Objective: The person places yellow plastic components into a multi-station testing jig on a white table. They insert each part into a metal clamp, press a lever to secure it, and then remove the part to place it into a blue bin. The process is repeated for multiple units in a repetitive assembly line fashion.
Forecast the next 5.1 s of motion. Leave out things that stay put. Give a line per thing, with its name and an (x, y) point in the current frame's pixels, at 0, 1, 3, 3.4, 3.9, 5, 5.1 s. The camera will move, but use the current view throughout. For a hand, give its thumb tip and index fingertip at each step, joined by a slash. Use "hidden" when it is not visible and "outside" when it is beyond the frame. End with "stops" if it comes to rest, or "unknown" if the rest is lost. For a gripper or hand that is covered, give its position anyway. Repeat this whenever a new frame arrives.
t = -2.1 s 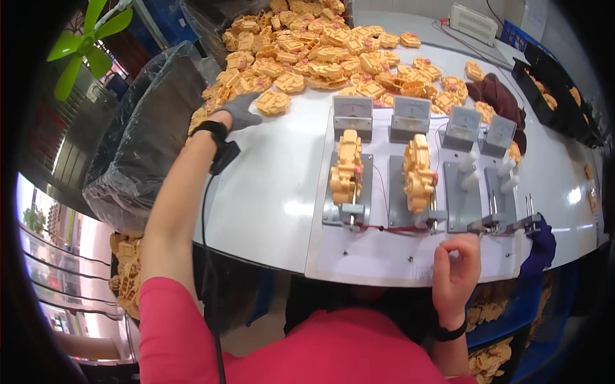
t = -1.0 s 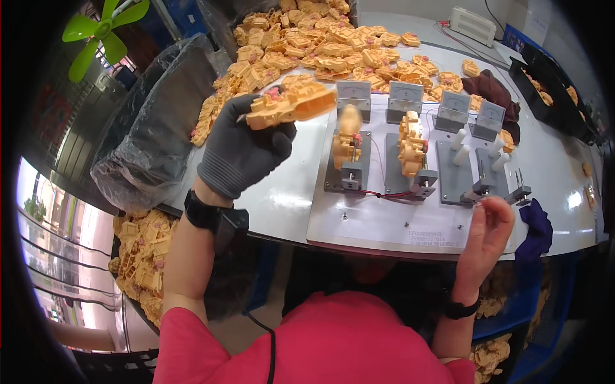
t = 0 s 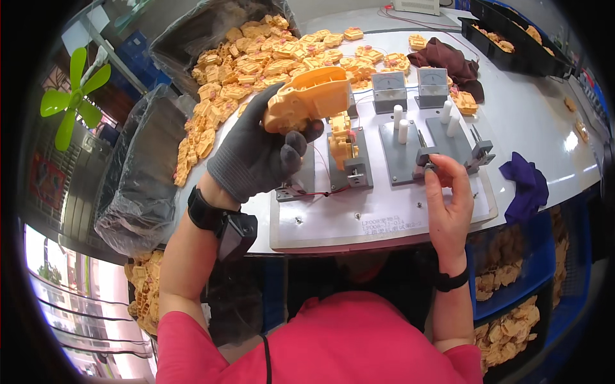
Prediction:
yellow plastic gearbox component: (307, 98) (355, 86) (395, 130) stops
left hand: (273, 88)/(318, 109) (345, 93)/(353, 66) (304, 229)/(301, 219) stops
right hand: (429, 176)/(432, 160) (421, 181)/(430, 176) (433, 212)/(432, 205) stops

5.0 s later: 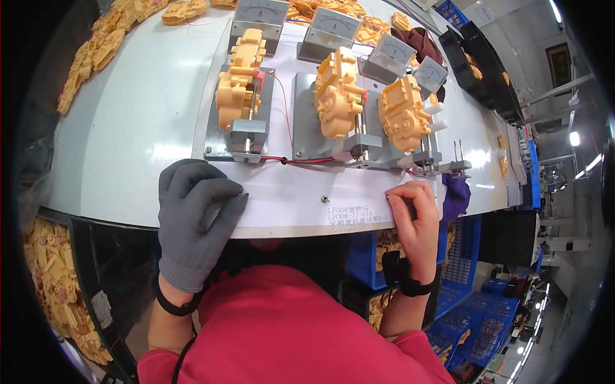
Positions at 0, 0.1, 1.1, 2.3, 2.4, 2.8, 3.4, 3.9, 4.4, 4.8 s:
left hand: (236, 200)/(230, 192) (236, 200)/(230, 192) (238, 198)/(233, 189) (239, 200)/(234, 190) (239, 200)/(235, 190) (239, 201)/(235, 191) (245, 206)/(241, 196) (257, 202)/(247, 198) (266, 188)/(254, 189) (266, 190)/(254, 190)
right hand: (392, 200)/(394, 195) (391, 200)/(394, 195) (395, 200)/(399, 191) (336, 198)/(339, 192) (336, 199)/(339, 193) (336, 199)/(339, 192) (342, 197)/(344, 193) (359, 194)/(359, 192) (344, 185)/(351, 179) (343, 187)/(350, 180)

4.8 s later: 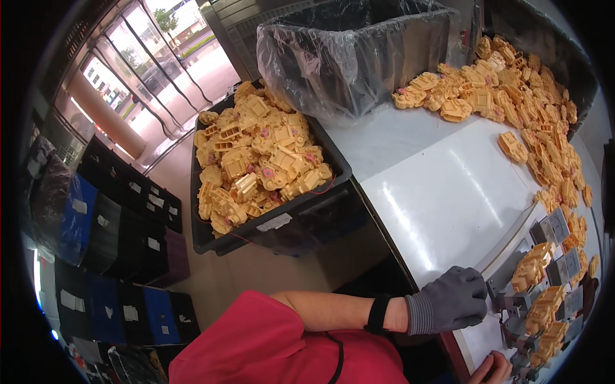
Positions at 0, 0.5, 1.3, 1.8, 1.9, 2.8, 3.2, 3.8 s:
left hand: (477, 321)/(472, 315) (478, 318)/(475, 313) (462, 309)/(469, 304) stops
right hand: (492, 355)/(495, 355) (492, 354)/(496, 353) (480, 357)/(486, 356) (480, 355)/(487, 354) (480, 355)/(487, 354) outside/(497, 383) outside/(498, 380) (480, 358)/(486, 357)

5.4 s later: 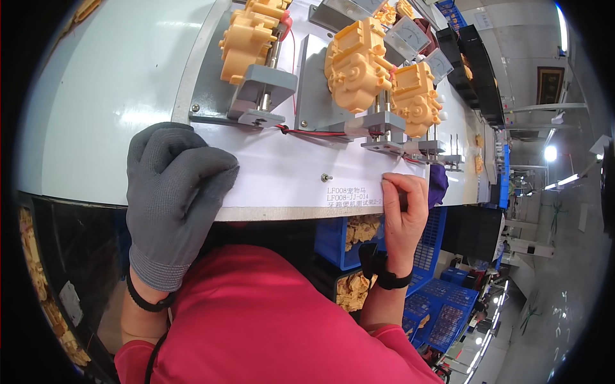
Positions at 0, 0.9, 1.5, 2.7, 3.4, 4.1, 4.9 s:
yellow plastic gearbox component: (252, 40) (252, 40) (252, 40) (254, 16) hidden hidden hidden
right hand: (383, 186)/(388, 179) (344, 182)/(360, 173) (340, 180)/(358, 173) (226, 160)/(241, 115) (221, 176)/(236, 125) (322, 181)/(330, 173) (320, 182)/(331, 174)

